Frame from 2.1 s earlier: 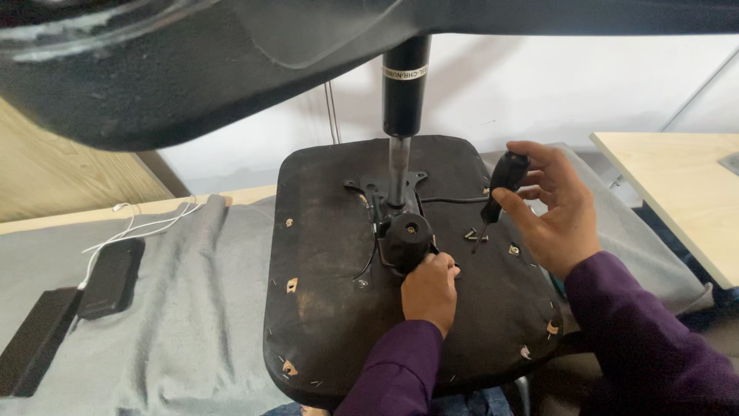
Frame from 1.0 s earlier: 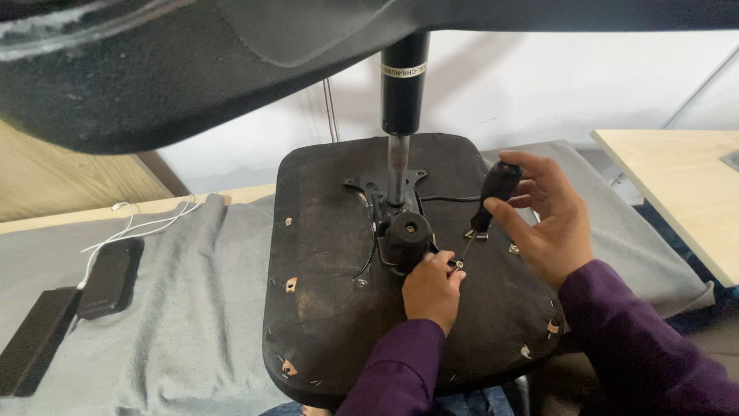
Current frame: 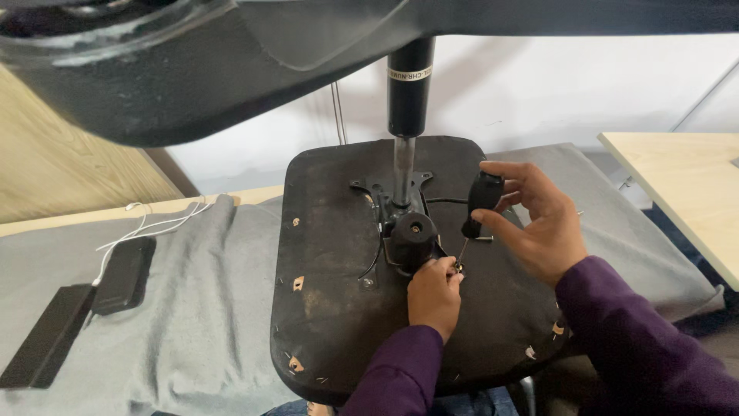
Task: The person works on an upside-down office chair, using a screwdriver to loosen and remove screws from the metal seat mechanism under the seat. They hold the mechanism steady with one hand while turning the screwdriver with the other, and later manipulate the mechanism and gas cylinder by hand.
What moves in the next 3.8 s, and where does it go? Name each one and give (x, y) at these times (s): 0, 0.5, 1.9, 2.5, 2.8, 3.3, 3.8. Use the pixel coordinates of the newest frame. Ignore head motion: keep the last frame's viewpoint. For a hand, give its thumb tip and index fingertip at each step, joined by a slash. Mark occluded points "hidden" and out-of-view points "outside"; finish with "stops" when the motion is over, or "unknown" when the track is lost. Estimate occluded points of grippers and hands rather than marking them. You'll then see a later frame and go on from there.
left hand: (458, 274)/(453, 261) (460, 281)/(454, 258) (436, 259)/(392, 256) (439, 229)/(409, 208) stops
right hand: (478, 218)/(485, 170) (475, 204)/(477, 161) (472, 189)/(492, 159) (476, 183)/(490, 161) (485, 179)/(489, 159) (478, 179)/(502, 157) (475, 178)/(485, 154)

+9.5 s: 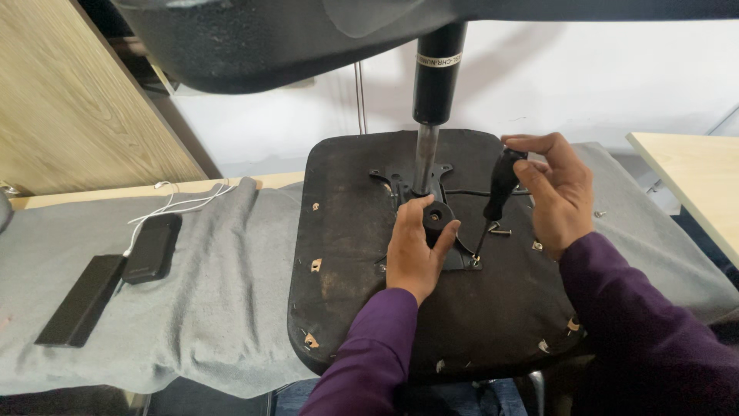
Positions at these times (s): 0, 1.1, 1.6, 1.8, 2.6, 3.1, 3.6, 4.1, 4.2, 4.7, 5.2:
right hand: (517, 165)/(515, 152) (500, 166)/(523, 153) (505, 164)/(528, 158) (517, 161)/(517, 152) (502, 163)/(509, 153) (512, 163)/(509, 153) (512, 163)/(511, 151) (498, 166)/(519, 155) (515, 163)/(520, 155) (506, 164)/(518, 155) (491, 171)/(511, 161)

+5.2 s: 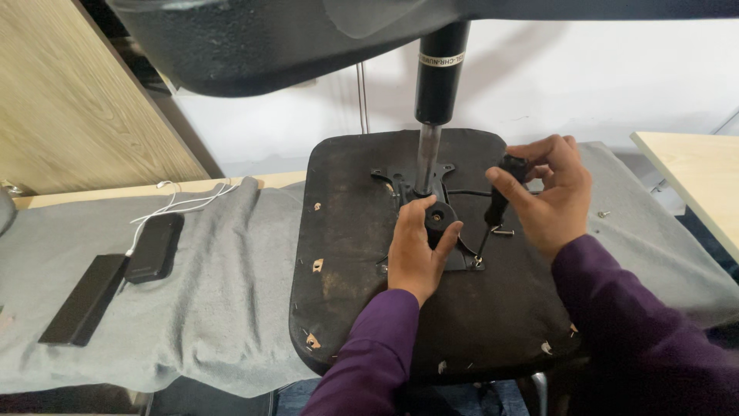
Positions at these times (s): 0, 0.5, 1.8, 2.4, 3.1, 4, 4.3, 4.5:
right hand: (493, 170)/(513, 160) (498, 167)/(504, 156) (501, 161)/(517, 155) (501, 164)/(514, 151) (503, 166)/(517, 158) (520, 160)/(523, 156) (513, 165)/(517, 156) (501, 168)/(524, 163)

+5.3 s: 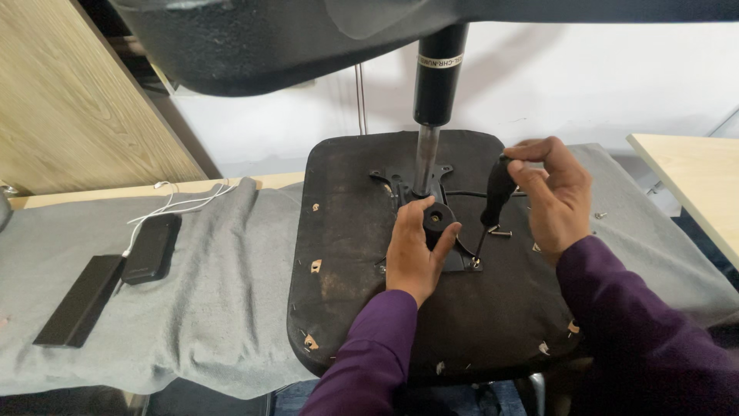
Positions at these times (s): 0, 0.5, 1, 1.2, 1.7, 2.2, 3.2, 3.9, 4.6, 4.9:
right hand: (514, 162)/(512, 161) (509, 166)/(521, 162) (505, 166)/(519, 161) (513, 165)/(511, 160) (496, 170)/(514, 163) (499, 170)/(515, 166) (498, 165)/(507, 159) (499, 168)/(514, 164) (495, 173)/(512, 168) (515, 165)/(510, 160)

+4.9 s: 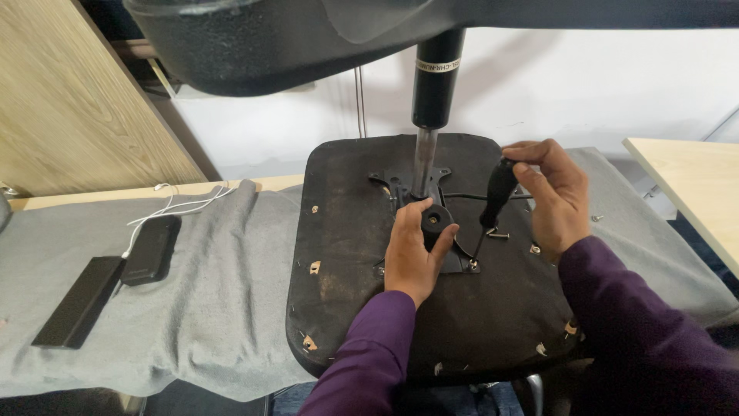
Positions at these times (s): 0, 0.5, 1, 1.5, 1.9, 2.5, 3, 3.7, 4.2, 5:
right hand: (516, 166)/(511, 161) (505, 170)/(520, 170) (497, 175)/(517, 172) (497, 174)/(510, 171) (509, 175)/(507, 169) (518, 168)/(516, 165) (505, 170)/(517, 167) (498, 175)/(502, 172) (486, 187)/(502, 180) (512, 176)/(506, 172)

